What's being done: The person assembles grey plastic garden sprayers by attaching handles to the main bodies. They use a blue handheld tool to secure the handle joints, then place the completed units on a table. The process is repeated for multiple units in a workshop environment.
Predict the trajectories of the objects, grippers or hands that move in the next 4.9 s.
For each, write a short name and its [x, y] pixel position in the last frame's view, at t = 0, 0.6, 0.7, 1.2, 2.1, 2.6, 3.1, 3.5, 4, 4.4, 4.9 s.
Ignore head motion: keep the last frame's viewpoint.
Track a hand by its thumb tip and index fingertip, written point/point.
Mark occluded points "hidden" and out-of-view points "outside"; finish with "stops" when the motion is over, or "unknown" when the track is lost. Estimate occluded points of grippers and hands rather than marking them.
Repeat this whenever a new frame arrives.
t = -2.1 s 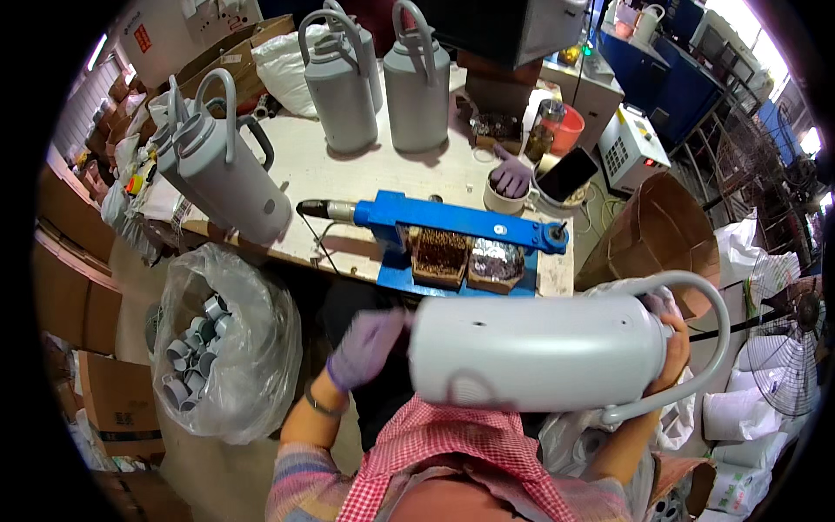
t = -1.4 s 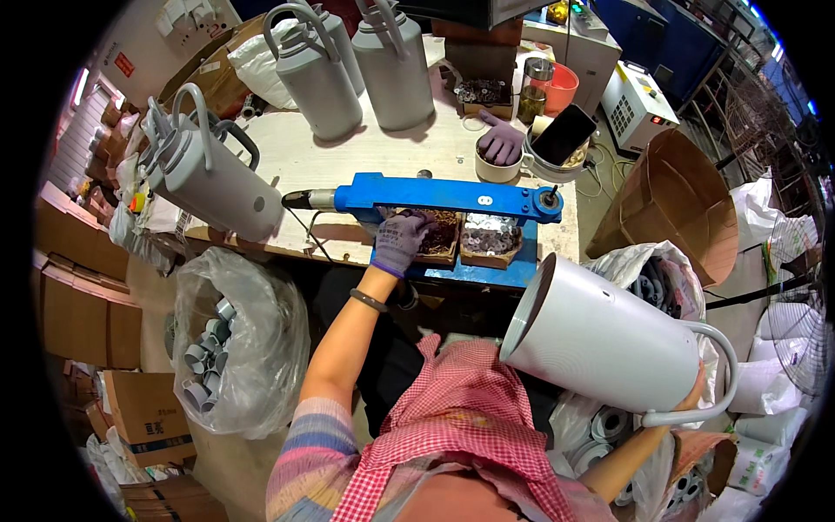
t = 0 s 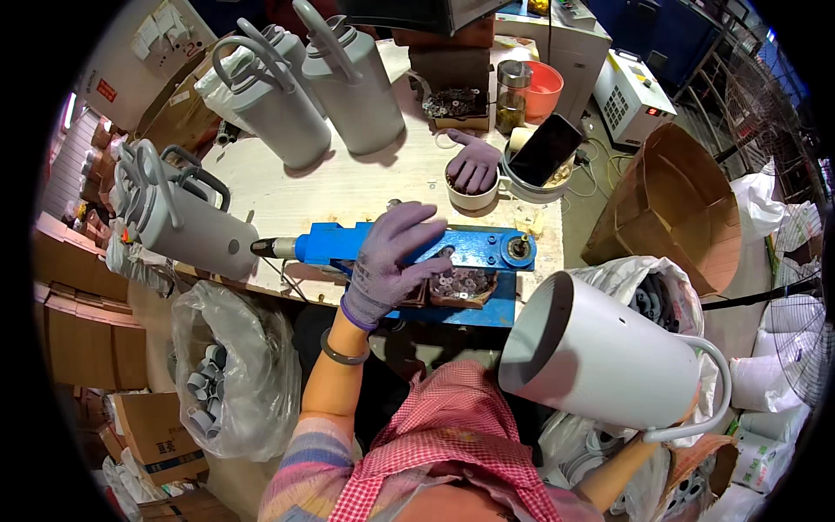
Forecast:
grey plastic jug body with loop handle: hidden [599, 359] [599, 359] [610, 338] [455, 247] [454, 247] [436, 253] [432, 247] [433, 236] [443, 241] [448, 249]
dark grey curved side handle: hidden hidden hidden hidden hidden hidden hidden [664, 340] [674, 376] [715, 316] [609, 165]
small metal washer: [447, 252] [488, 244] [490, 244] [520, 238] hidden hidden hidden hidden hidden hidden hidden
left hand: [449, 265]/[446, 217] [504, 249]/[510, 228] [509, 248]/[516, 226] [518, 251]/[518, 208] [353, 279]/[359, 276] [356, 284]/[345, 282] [341, 272]/[334, 261] [338, 268]/[333, 263] [327, 258]/[337, 250] [352, 259]/[352, 250] [372, 262]/[374, 254]

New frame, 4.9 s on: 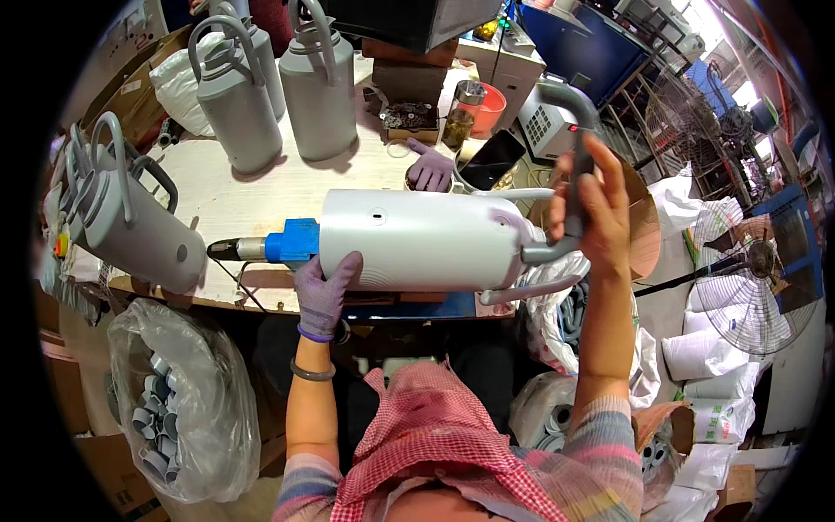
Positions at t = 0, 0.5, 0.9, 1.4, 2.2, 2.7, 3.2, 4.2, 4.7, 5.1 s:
grey plastic jug body with loop handle: [424, 241] [420, 241] [418, 242] [416, 239] [413, 231] [508, 249] [534, 282] [549, 275] [538, 275] [541, 289]
dark grey curved side handle: [578, 163] [437, 151] [451, 133] [432, 165] [438, 169] [543, 178] [604, 229] [602, 251] [603, 254] [599, 269]
left hand: [353, 256]/[348, 251] [360, 259]/[353, 255] [362, 265]/[356, 261] [362, 268]/[357, 263] [361, 260]/[353, 252] [375, 292]/[366, 274] [364, 271]/[363, 264] [492, 230]/[491, 222] [452, 250]/[453, 210] [440, 251]/[442, 236]
right hand: [586, 182]/[587, 132] [449, 170]/[443, 137] [460, 163]/[458, 127] [443, 186]/[437, 153] [451, 190]/[441, 154] [539, 188]/[536, 167] [602, 243]/[600, 223] [600, 262]/[600, 249] [602, 264]/[598, 257] [595, 276]/[596, 268]

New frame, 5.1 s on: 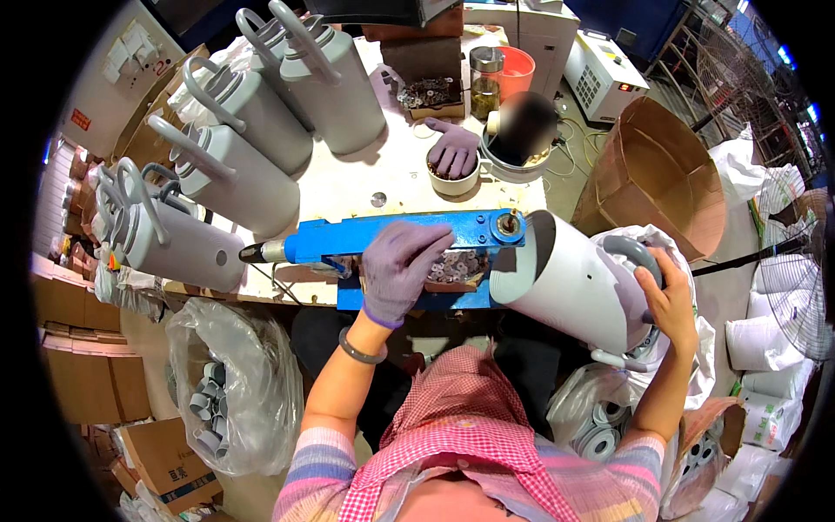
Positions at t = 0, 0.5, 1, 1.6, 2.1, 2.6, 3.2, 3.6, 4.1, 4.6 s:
grey plastic jug body with loop handle: [574, 281] [586, 270] [538, 224] [538, 235] [531, 233] [533, 232] [660, 431] [503, 393] [457, 301] [446, 371]
dark grey curved side handle: [643, 258] [643, 235] [557, 163] [545, 197] [544, 203] [544, 200] [546, 282] [545, 317] [474, 214] [446, 277]
round grey plastic base cap: hidden hidden hidden hidden hidden hidden hidden [585, 497] [565, 491] [599, 431]
left hand: [449, 245]/[449, 228] [508, 228]/[507, 193] [465, 216]/[472, 215] [476, 212]/[477, 225] [482, 220]/[485, 228] [483, 217]/[489, 225] [517, 378]/[533, 381] [451, 377]/[446, 345] [374, 315]/[380, 290] [319, 346]/[331, 324]
right hand: [637, 268]/[640, 257] [648, 239]/[648, 238] [557, 173]/[575, 166] [533, 198]/[566, 202] [534, 210]/[573, 205] [529, 206]/[566, 196] [707, 384]/[679, 399] [596, 428]/[594, 424] [577, 486]/[575, 493] [545, 449]/[594, 408]

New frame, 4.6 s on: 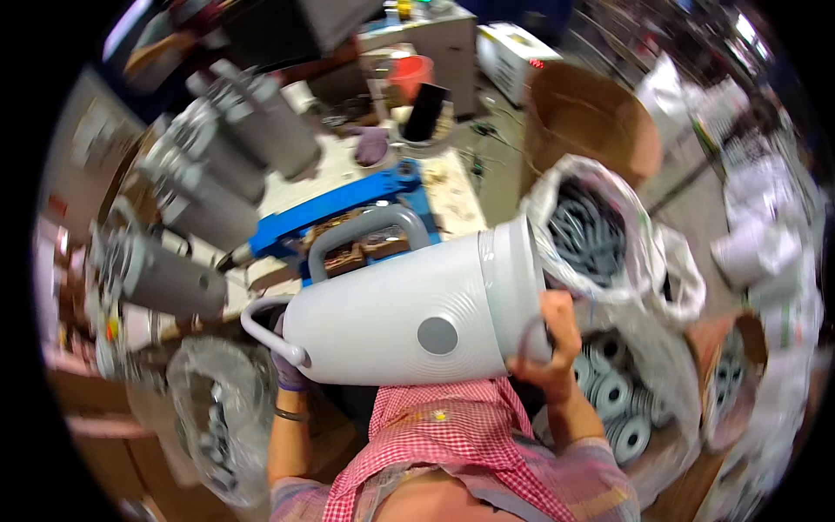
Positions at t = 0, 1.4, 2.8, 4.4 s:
grey plastic jug body with loop handle: [398, 320] [267, 369] [154, 260] [154, 260]
dark grey curved side handle: [365, 222] [221, 323] hidden hidden
round grey plastic base cap: [522, 294] [283, 278] [195, 264] [195, 264]
grey plastic jug body with loop handle: [202, 206] [202, 206] [202, 206] [170, 261]
left hand: [288, 326]/[297, 307] [196, 466]/[176, 439] [178, 323]/[143, 338] [193, 345]/[186, 333]
right hand: [502, 358]/[533, 298] [334, 274]/[326, 285] [181, 282]/[192, 234] [163, 111]/[167, 119]

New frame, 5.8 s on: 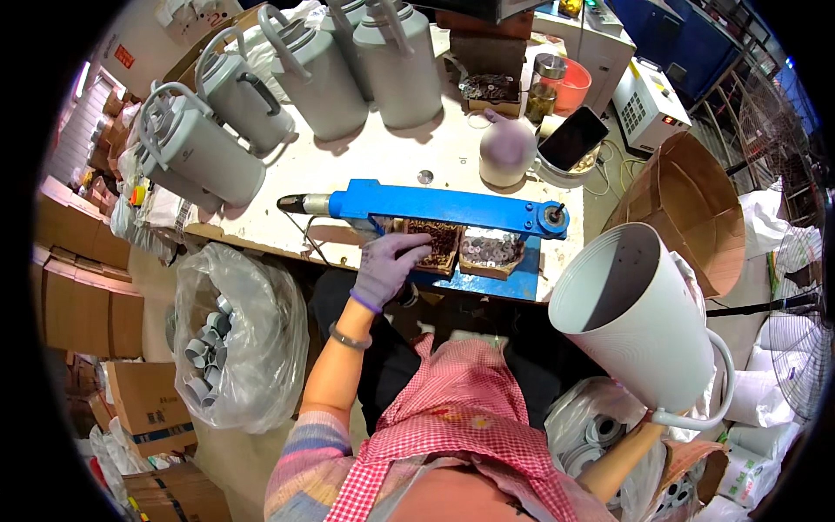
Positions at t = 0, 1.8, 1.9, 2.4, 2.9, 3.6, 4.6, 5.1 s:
grey plastic jug body with loop handle: hidden hidden hidden hidden [625, 314] [633, 272] [495, 213] [484, 217]
left hand: [425, 249]/[425, 239] [486, 252]/[483, 245] [495, 253]/[494, 245] [557, 211]/[561, 193] [557, 215]/[556, 199] [562, 216]/[563, 198] [392, 210]/[399, 213] [386, 226]/[375, 214]

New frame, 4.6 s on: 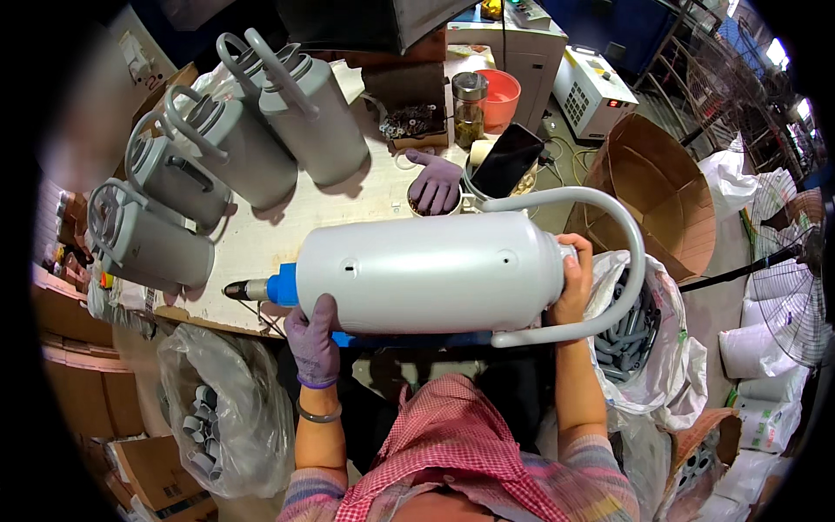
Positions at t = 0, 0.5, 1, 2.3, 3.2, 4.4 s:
grey plastic jug body with loop handle: [428, 274] [418, 279] [405, 276] [401, 265] [416, 267] [403, 278]
dark grey curved side handle: hidden hidden hidden [635, 344] [699, 375] [401, 208]
left hand: [322, 297]/[333, 293] [323, 309]/[314, 293] [302, 302]/[301, 287] [297, 287]/[298, 273] [321, 285]/[313, 269] [349, 298]/[340, 283]
right hand: [569, 257]/[561, 242] [572, 281]/[575, 250] [619, 284]/[628, 284] [633, 364]/[639, 362] [711, 394]/[702, 363] [414, 228]/[433, 208]

